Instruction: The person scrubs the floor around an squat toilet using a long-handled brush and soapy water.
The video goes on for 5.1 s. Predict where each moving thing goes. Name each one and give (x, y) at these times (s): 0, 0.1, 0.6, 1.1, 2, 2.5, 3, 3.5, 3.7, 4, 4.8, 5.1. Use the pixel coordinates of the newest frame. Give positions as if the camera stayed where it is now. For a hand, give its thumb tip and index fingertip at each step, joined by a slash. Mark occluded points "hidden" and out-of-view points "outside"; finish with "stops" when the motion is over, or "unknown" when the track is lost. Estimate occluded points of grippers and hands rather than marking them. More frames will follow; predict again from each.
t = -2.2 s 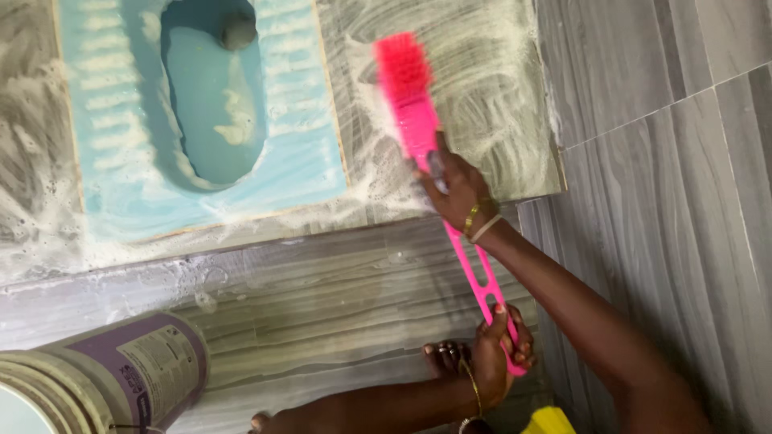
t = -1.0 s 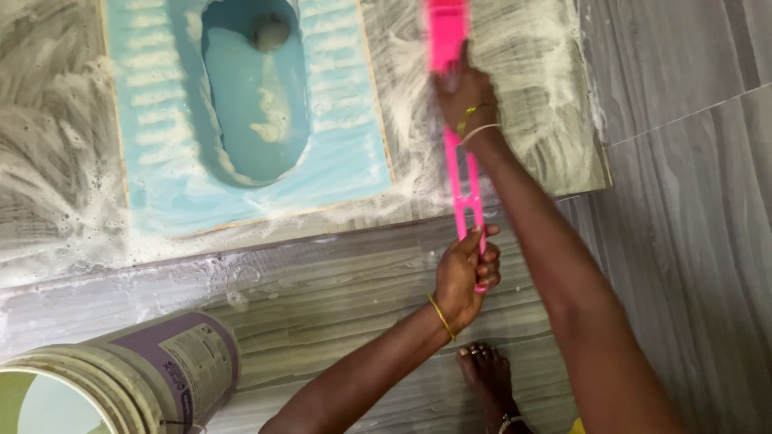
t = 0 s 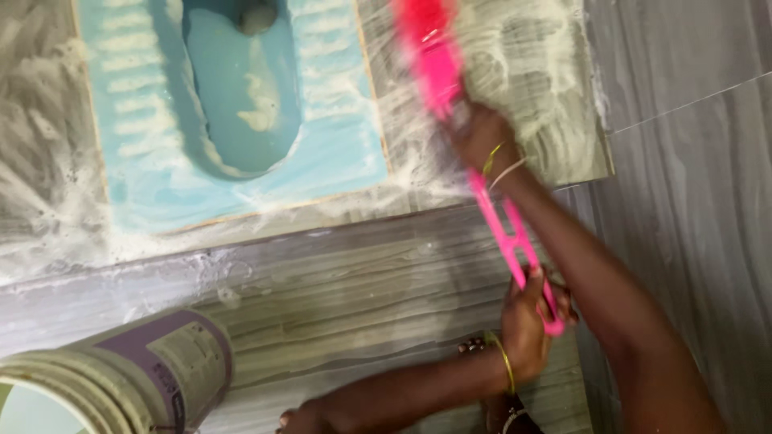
pink long-handled scrub brush: (473, 157) (450, 210) (453, 185) (573, 189) (468, 134) (437, 131) (407, 155) (400, 166) (425, 99) (415, 180) (405, 165) (464, 147)
left hand: (534, 269)/(546, 279) (535, 312)/(551, 319) (527, 287)/(541, 303) (558, 296)/(565, 315) (526, 238)/(536, 257) (514, 237)/(523, 241) (490, 242)/(503, 259) (480, 237)/(496, 251) (476, 207)/(490, 218) (491, 268)/(511, 280) (485, 257)/(506, 273) (516, 258)/(534, 273)
right hand: (434, 120)/(463, 91) (420, 184)/(433, 131) (422, 157)/(438, 103) (555, 139)/(600, 103) (449, 91)/(468, 72) (408, 93)/(423, 103) (372, 123)/(383, 72) (363, 139)/(368, 88) (385, 59)/(405, 8) (377, 154)/(384, 97) (366, 134)/(374, 79) (430, 108)/(451, 65)

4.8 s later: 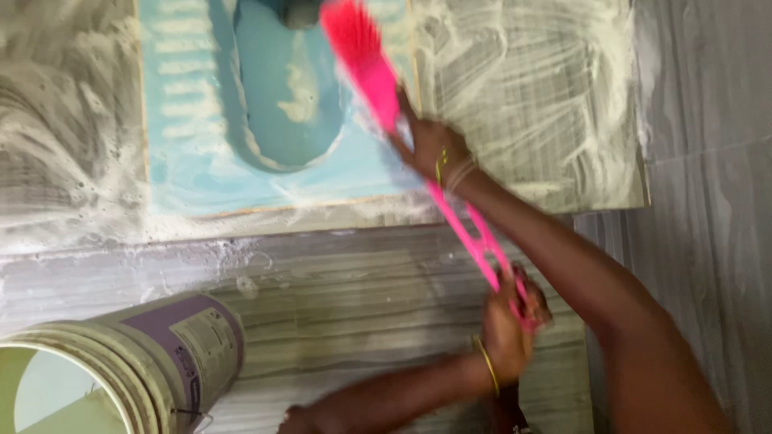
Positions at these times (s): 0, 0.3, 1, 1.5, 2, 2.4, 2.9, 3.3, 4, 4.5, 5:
pink long-handled scrub brush: (431, 166) (491, 154) (437, 207) (458, 179) (468, 139) (555, 80) (567, 45) (415, 101) (458, 97) (481, 103) (544, 93)
left hand: (501, 266)/(522, 284) (532, 270)/(549, 287) (505, 294)/(530, 318) (516, 276)/(539, 298) (534, 246)/(545, 258) (561, 191)/(572, 209) (564, 152)/(568, 161) (501, 175)/(516, 181) (532, 205)/(550, 217) (542, 213)/(565, 226) (560, 211)/(583, 232)
right hand: (394, 131)/(409, 78) (462, 112)/(487, 71) (397, 173)/(405, 120) (423, 131)/(441, 79) (429, 92)/(443, 88) (550, 20)/(583, 2) outside (370, 74)/(377, 29) (415, 60)/(429, 13) (442, 57)/(461, 9) (514, 45)/(537, 53)

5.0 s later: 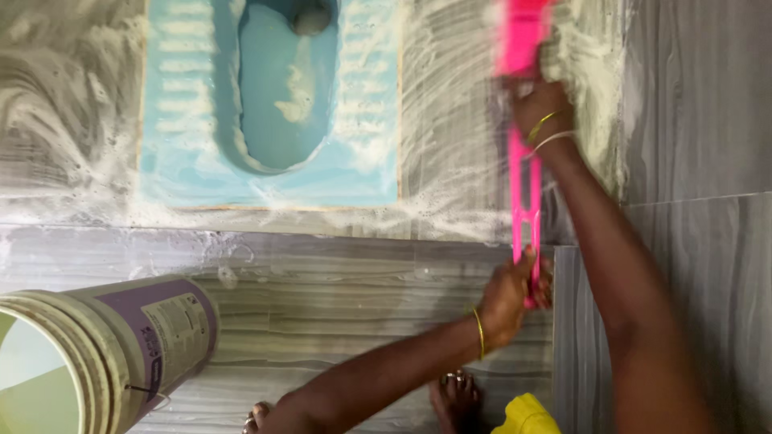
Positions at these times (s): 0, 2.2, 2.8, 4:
pink long-handled scrub brush: (525, 130) (513, 91) (503, 146) (374, 200)
left hand: (528, 249)/(548, 272) (534, 209)/(546, 220) (524, 260)/(536, 276) (367, 309)/(376, 311)

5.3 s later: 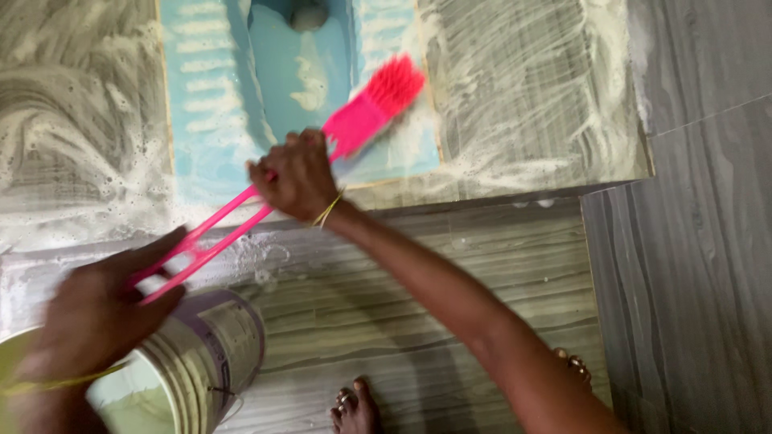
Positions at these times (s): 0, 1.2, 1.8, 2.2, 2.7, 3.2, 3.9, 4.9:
pink long-handled scrub brush: (275, 190) (284, 165) (340, 159) (338, 196) (405, 213) (401, 185) (433, 106) (495, 135)
left hand: (191, 288)/(185, 232) (124, 119)/(121, 121) (202, 160)/(223, 173) (266, 207)/(251, 227) (416, 346)/(418, 342) (357, 270)/(350, 292) (365, 173)/(344, 153) (393, 157)/(389, 139)
right hand: (251, 169)/(278, 187) (339, 143)/(353, 168) (372, 121)/(386, 145) (356, 151)/(387, 167) (378, 175)/(412, 178) (387, 143)/(399, 156) (425, 80)/(436, 94) (480, 108)/(495, 132)

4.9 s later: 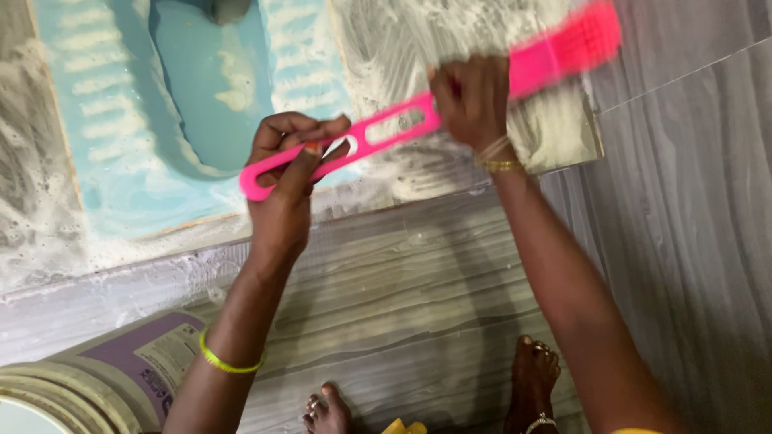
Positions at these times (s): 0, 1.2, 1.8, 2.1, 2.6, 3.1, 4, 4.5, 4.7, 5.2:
pink long-handled scrub brush: (440, 106) (493, 115) (545, 38) (440, 121) (420, 106) (408, 172) (410, 229) (437, 257) (453, 254) (404, 195)
left hand: (321, 149)/(314, 128) (594, 250)/(560, 260) (584, 208)/(577, 206) (570, 261)/(579, 238) (552, 233)/(557, 222) (562, 285)/(569, 269) (553, 357)/(566, 334) (545, 390)/(554, 389) (542, 393)/(548, 393) (479, 372)/(493, 359)
right hand: (426, 76)/(447, 100) (453, 76)/(478, 4) outside (397, 88)/(405, 18) (364, 79)/(368, 8) (358, 136)/(355, 68) (352, 191)/(350, 129) (384, 206)/(382, 155) (399, 211)/(410, 154) (351, 149)/(367, 87)

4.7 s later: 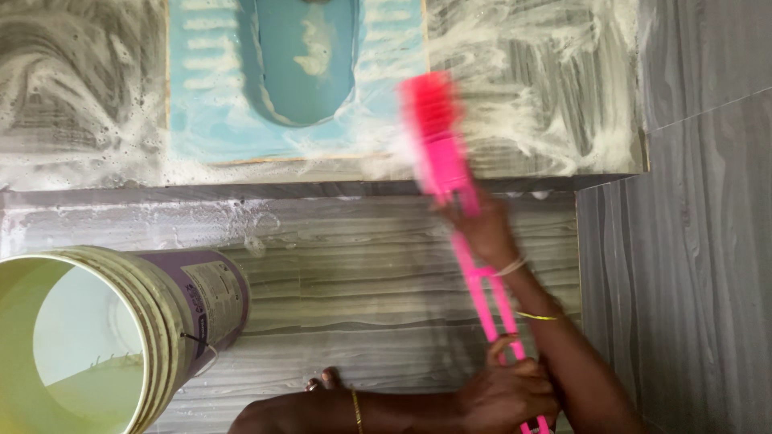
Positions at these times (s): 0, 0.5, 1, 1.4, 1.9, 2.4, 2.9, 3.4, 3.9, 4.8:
pink long-handled scrub brush: (476, 259) (445, 194) (447, 154) (441, 165) (458, 176) (436, 183) (401, 245) (419, 248) (425, 198) (486, 183)
left hand: (537, 412)/(543, 412) (482, 372)/(499, 360) (471, 344)/(487, 330) (484, 329)/(498, 317) (495, 341)/(507, 328) (504, 356)/(522, 340) (505, 369)/(523, 353) (516, 388)/(544, 378) (418, 192)/(409, 164) (440, 165)/(422, 163)
right hand: (436, 210)/(456, 161) (405, 147)/(431, 98) (412, 115)/(448, 67) (410, 120)/(441, 76) (429, 127)/(460, 82) (398, 147)/(422, 97) (350, 207)/(361, 152) (356, 207)/(366, 148) (381, 191)/(380, 149) (547, 222)/(533, 167)

